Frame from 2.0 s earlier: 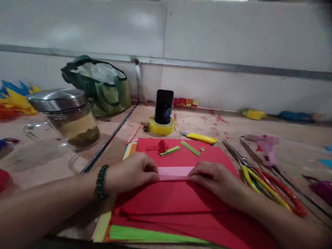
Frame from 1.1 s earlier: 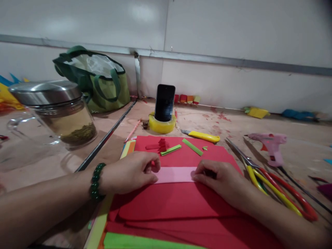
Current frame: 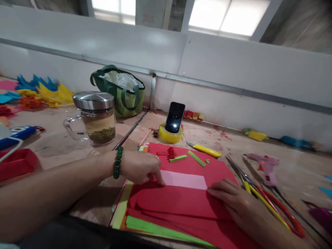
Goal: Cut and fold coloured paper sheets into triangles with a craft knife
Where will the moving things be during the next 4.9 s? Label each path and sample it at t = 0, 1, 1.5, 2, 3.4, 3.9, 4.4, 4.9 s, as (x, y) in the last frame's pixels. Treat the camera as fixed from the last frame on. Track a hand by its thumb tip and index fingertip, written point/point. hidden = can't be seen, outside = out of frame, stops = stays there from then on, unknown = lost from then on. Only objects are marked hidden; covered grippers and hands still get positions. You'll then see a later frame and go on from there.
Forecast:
pink paper strip: (182, 180) (192, 175) (174, 184) (164, 199) (176, 177) (174, 177) (176, 176) (180, 175)
left hand: (147, 177)/(164, 188) (178, 176)/(176, 144) (170, 175)/(172, 174) (166, 199)/(180, 194) (161, 175)/(155, 178) (161, 174)/(171, 167) (147, 179)/(150, 188) (169, 179)/(170, 168)
right hand: (223, 193)/(205, 193) (194, 191)/(200, 193) (189, 182)/(185, 183) (192, 190)/(182, 188) (191, 174)/(197, 180) (191, 173)/(191, 169) (213, 188)/(200, 188) (198, 180)/(195, 171)

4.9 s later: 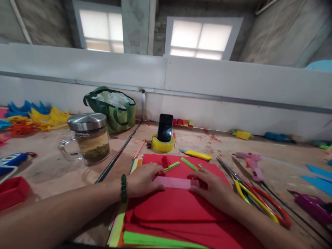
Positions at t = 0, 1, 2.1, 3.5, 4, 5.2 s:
pink paper strip: (175, 183) (178, 181) (177, 182) (183, 197) (188, 178) (175, 190)
left hand: (164, 188)/(164, 177) (162, 182)/(157, 189) (158, 183)/(159, 179) (167, 201)/(170, 197) (174, 179)/(170, 163) (164, 196)/(159, 198)
right hand: (191, 185)/(189, 177) (197, 187)/(191, 190) (194, 184)/(198, 189) (206, 194)/(198, 200) (183, 184)/(188, 187) (191, 197)/(187, 199)

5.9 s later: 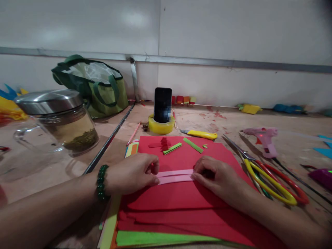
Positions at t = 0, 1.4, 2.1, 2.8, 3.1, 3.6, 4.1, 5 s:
pink paper strip: (175, 176) (171, 178) (171, 175) (177, 182) (185, 161) (193, 169) (175, 155) (183, 162)
left hand: (158, 180)/(154, 176) (150, 196)/(165, 187) (174, 170)/(166, 166) (177, 157)/(171, 144) (173, 139)/(171, 145) (177, 146)/(177, 152) (174, 147)/(172, 154) (181, 150)/(178, 157)
right hand: (194, 173)/(197, 177) (186, 173)/(183, 174) (180, 172)/(181, 169) (184, 175)/(185, 176) (185, 155)/(190, 159) (177, 153)/(181, 157) (182, 158)/(172, 155) (177, 162)/(176, 162)

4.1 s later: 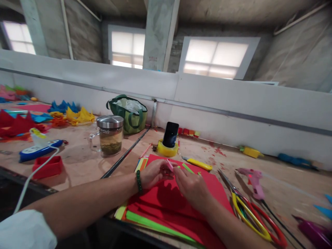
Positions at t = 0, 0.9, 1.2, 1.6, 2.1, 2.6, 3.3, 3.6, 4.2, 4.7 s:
pink paper strip: (173, 170) (177, 175) (174, 172) (165, 158) (166, 191) (179, 173) (179, 171) (188, 166) (192, 159) (188, 165)
left hand: (173, 164)/(171, 169) (176, 165)/(175, 171) (174, 161)/(171, 168) (163, 148)/(162, 154) (178, 180)/(172, 183) (182, 179)/(178, 184) (182, 177)/(176, 184) (190, 173)/(184, 178) (190, 173)/(184, 177) (189, 176)/(181, 181)
right hand: (178, 174)/(171, 171) (173, 174)/(173, 176) (172, 175)/(173, 180) (171, 174)/(172, 182) (177, 167)/(178, 170) (190, 158)/(191, 165) (189, 160)/(191, 165) (200, 152)/(201, 157) (185, 162)/(189, 169) (202, 145)/(199, 143)

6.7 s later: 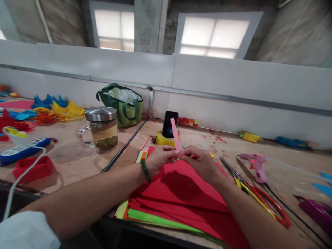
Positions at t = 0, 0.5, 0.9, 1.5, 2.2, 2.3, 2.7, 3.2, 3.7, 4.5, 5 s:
pink paper strip: (176, 136) (180, 136) (181, 137) (186, 141) (200, 147) (198, 148) (196, 149) (184, 170) (174, 170) (181, 157) (182, 156)
left hand: (183, 153)/(180, 155) (183, 156)/(181, 157) (185, 157)/(183, 157) (186, 163)/(183, 152) (185, 167)/(189, 170) (186, 169)/(189, 172) (186, 166)/(185, 174) (183, 153)/(181, 160) (184, 156)/(185, 163) (184, 159)/(182, 169) (184, 158)/(183, 169)
right hand: (181, 156)/(179, 158) (179, 155)/(181, 159) (179, 153)/(183, 157) (179, 157)/(182, 162) (184, 160)/(185, 165) (183, 161)/(185, 166) (181, 159)/(182, 166) (182, 162)/(175, 161) (185, 154)/(182, 154) (184, 157)/(182, 158) (185, 156)/(184, 160)

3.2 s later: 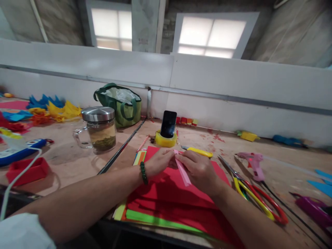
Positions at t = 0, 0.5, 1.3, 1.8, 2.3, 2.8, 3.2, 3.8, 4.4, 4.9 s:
pink paper strip: (183, 170) (172, 170) (179, 157) (180, 155) (186, 131) (187, 144) (192, 149) (193, 150) (175, 167) (177, 176)
left hand: (181, 152)/(179, 160) (182, 156)/(183, 162) (183, 159)/(180, 169) (183, 158)/(182, 169) (175, 143)/(170, 128) (179, 156)/(178, 164) (176, 159)/(178, 166) (178, 158)/(179, 166) (178, 150)/(180, 158) (181, 158)/(180, 164)
right hand: (181, 161)/(174, 160) (184, 153)/(180, 153) (183, 157)/(181, 157) (184, 155)/(182, 159) (190, 142)/(190, 148) (178, 154)/(180, 156) (180, 154)/(181, 159) (181, 153)/(180, 159) (183, 161)/(172, 156) (181, 154)/(180, 157)

